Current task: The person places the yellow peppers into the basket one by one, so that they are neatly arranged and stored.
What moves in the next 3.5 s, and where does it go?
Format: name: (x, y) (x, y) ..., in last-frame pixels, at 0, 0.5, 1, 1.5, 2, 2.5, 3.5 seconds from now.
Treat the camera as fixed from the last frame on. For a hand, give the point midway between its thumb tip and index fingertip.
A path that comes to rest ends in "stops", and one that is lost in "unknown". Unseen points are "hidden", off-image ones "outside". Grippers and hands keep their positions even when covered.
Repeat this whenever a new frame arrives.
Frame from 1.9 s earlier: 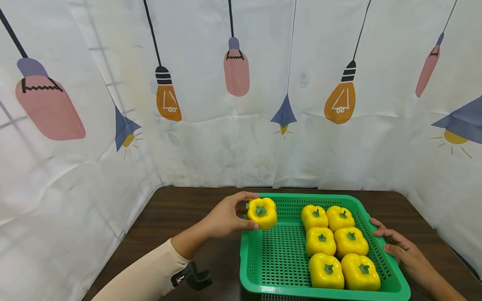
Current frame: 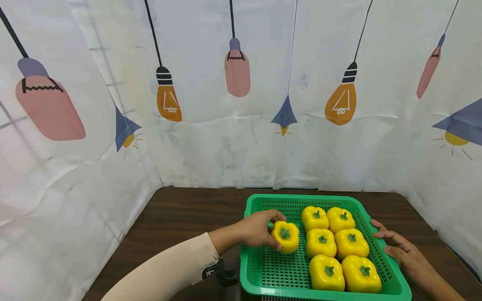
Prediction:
yellow bell pepper: (285, 237) (286, 240) (286, 243) (285, 244) (285, 245) (284, 246) (281, 247)

